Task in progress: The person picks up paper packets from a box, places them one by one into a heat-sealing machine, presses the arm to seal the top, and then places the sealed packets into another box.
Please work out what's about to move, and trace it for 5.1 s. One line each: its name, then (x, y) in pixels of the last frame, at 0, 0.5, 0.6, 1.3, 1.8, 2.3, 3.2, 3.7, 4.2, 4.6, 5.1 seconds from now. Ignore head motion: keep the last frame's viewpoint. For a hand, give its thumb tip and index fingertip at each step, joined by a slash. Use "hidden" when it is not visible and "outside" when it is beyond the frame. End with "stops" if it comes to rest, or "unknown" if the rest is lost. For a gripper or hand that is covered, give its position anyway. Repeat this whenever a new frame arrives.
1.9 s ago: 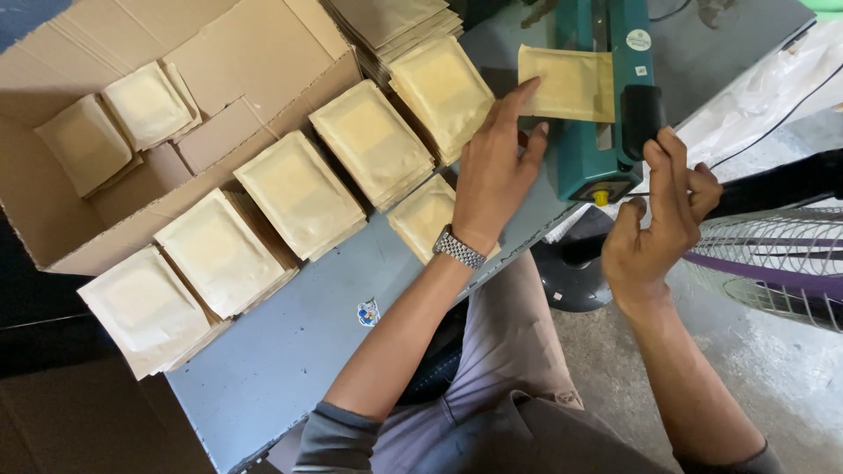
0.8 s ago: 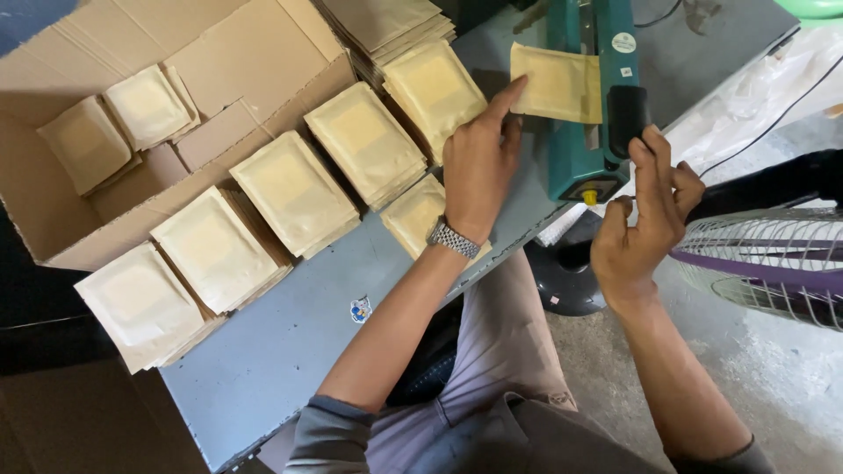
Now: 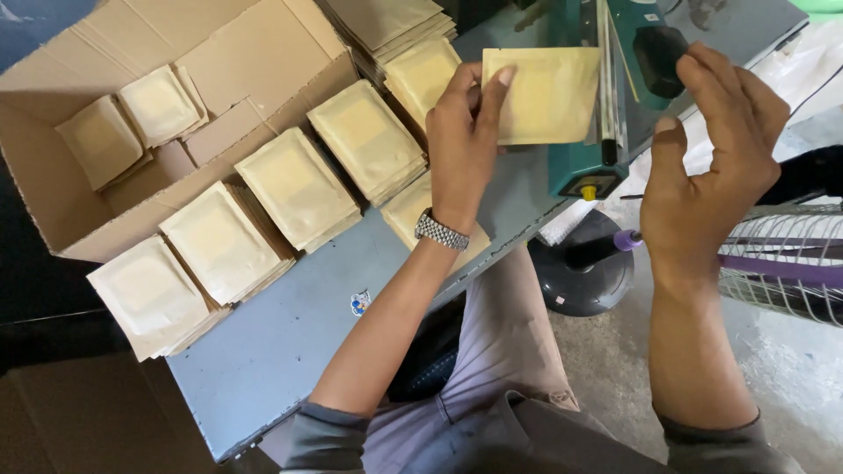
tan paper packet: (541, 96) (559, 78) (558, 74) (552, 74) (552, 74) (552, 74) (552, 74) (555, 75) (548, 89) (418, 149) (285, 203)
teal heat sealer arm with black handle: (649, 24) (635, 45) (630, 54) (625, 63) (626, 62) (626, 61) (625, 63) (627, 63) (632, 60) (626, 14) (626, 14)
left hand: (507, 74)/(503, 92) (523, 51)/(519, 60) (523, 49)/(512, 46) (487, 70)/(491, 46) (489, 77)/(489, 47) (489, 80)/(490, 51) (495, 85)/(491, 48) (521, 81)/(490, 44) (520, 105)/(474, 65) (407, 201)/(393, 194) (241, 208)/(239, 196)
right hand: (674, 116)/(685, 63) (642, 150)/(653, 105) (633, 161)/(643, 120) (614, 173)/(633, 132) (629, 188)/(634, 132) (630, 187)/(635, 132) (629, 193)/(633, 135) (630, 195)/(636, 139) (633, 198)/(648, 133) (563, 155)/(595, 108) (281, 165)/(297, 150)

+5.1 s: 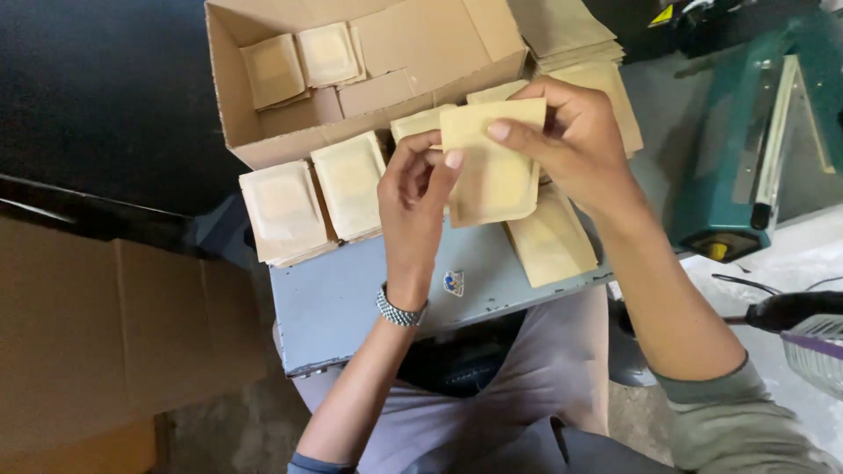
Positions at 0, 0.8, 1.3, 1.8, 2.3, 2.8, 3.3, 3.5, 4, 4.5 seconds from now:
tan paper packet: (493, 161) (435, 152) (439, 153) (444, 164) (451, 181) (458, 161) (446, 158) (453, 165) (444, 162) (428, 149)
left hand: (453, 153)/(447, 145) (410, 112)/(410, 139) (410, 126)/(412, 144) (420, 135)/(422, 143) (419, 135)/(433, 143) (436, 149)/(441, 144) (410, 131)/(414, 147) (422, 136)/(422, 151) (407, 131)/(411, 144) (380, 129)/(389, 137)
right hand: (491, 129)/(505, 121) (447, 112)/(448, 103) (449, 117)/(452, 109) (451, 128)/(452, 120) (458, 153)/(437, 129) (461, 155)/(463, 144) (459, 129)/(463, 128) (452, 136)/(456, 132) (459, 129)/(462, 126) (442, 155)/(458, 155)

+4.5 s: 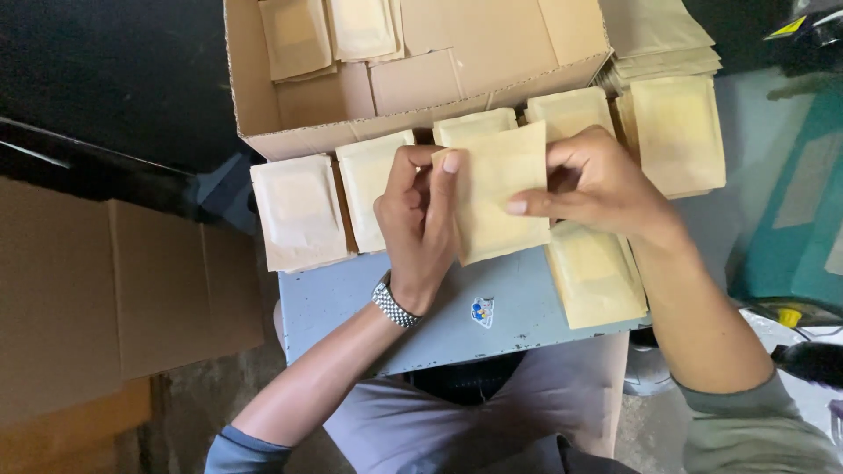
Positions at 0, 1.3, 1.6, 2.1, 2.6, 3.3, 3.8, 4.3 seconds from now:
tan paper packet: (498, 192) (495, 123) (481, 151) (467, 111) (520, 129) (515, 190) (540, 182) (635, 170)
left hand: (440, 160)/(448, 168) (477, 169)/(456, 170) (524, 221)/(471, 149) (439, 160)/(445, 190) (507, 186)/(483, 145) (456, 166)/(468, 174) (483, 198)/(485, 189) (518, 244)/(507, 250)
right hand: (510, 195)/(529, 196) (520, 168)/(548, 153) (505, 215)/(521, 181) (510, 164)/(546, 79) (548, 123)/(550, 111) (534, 190)/(528, 160) (540, 194)/(553, 196) (669, 177)/(651, 175)

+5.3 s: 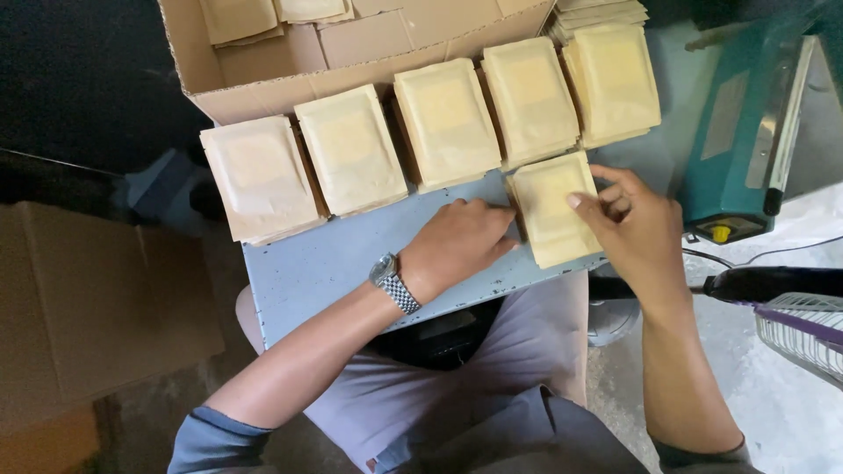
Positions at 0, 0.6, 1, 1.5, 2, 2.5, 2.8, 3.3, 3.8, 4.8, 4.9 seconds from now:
tan paper packet: (311, 7) (311, 7) (311, 7) (311, 7) (311, 7) outside outside outside (411, 82) (726, 145) (734, 141)
left hand: (508, 242)/(497, 232) (510, 232)/(500, 225) (523, 209)/(519, 184) (229, 96)/(235, 91) (213, 116)/(221, 104) (207, 114)/(217, 112) (209, 114)/(215, 114) (199, 95)/(191, 84) (292, 100)/(319, 117) (792, 107)/(744, 136) (803, 103)/(750, 132)
right hand: (574, 198)/(590, 172) (578, 198)/(591, 167) (592, 187)/(595, 159) (467, 23)/outside (302, 11)/(289, 3) (298, 12)/(303, 4) (298, 2)/(300, 2) outside (425, 18)/(428, 38) outside outside

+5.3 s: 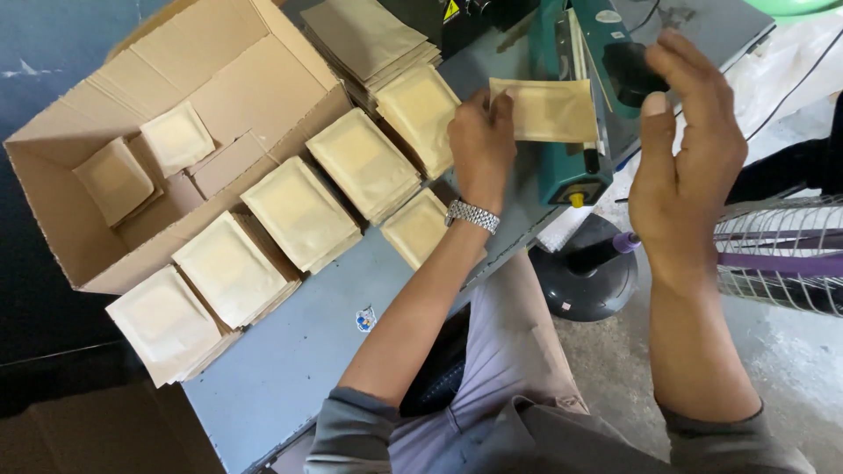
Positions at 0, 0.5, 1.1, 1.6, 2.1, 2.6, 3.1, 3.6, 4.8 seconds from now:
tan paper packet: (543, 111) (536, 95) stops
teal heat sealer arm with black handle: (616, 36) (598, 76) (599, 78) (596, 76) (599, 74) (596, 77) (595, 76) (596, 77) (610, 49)
left hand: (504, 94)/(503, 122) (508, 74)/(508, 92) (502, 109)/(487, 73) (506, 97)/(499, 70) (518, 91)/(503, 62) (525, 103)/(507, 63) (508, 120)/(515, 68) (506, 120)/(521, 78) (520, 61)/(512, 74)
right hand: (656, 100)/(656, 53) (605, 156)/(604, 128) (617, 160)/(600, 133) (627, 170)/(600, 132) (628, 171)/(601, 131) (622, 170)/(599, 131) (623, 169)/(597, 130) (622, 170)/(598, 134) (643, 126)/(627, 102)

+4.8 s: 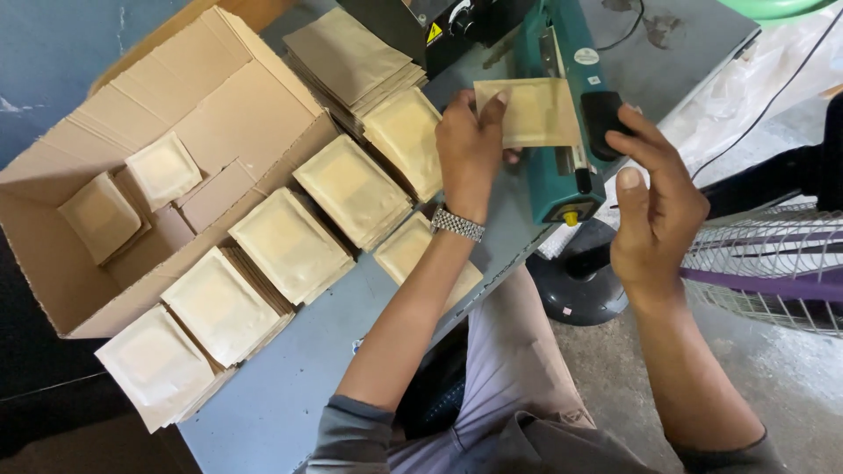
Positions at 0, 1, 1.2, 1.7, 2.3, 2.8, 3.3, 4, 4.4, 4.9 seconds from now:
tan paper packet: (526, 113) (521, 112) (519, 113) (520, 113) (519, 114) (519, 116) (504, 117) (373, 220) (236, 280) (155, 250)
teal heat sealer arm with black handle: (593, 80) (583, 99) (582, 101) (583, 99) (583, 101) (581, 104) (588, 86) (559, 80) (559, 80) hidden
left hand: (503, 91)/(496, 101) (472, 97)/(481, 99) (472, 96)/(483, 100) (475, 96)/(487, 96) (478, 97)/(483, 95) (480, 105)/(481, 94) (479, 125)/(449, 98) (361, 266)/(339, 248) (146, 275)/(182, 279) (2, 236)/(80, 243)
right hand: (630, 166)/(612, 137) (608, 191)/(591, 164) (609, 191)/(591, 165) (609, 190)/(594, 166) (607, 190)/(594, 166) (605, 192)/(592, 168) (610, 182)/(608, 143) (370, 192)/(374, 177) (218, 232)/(239, 222) (131, 157)/(147, 177)

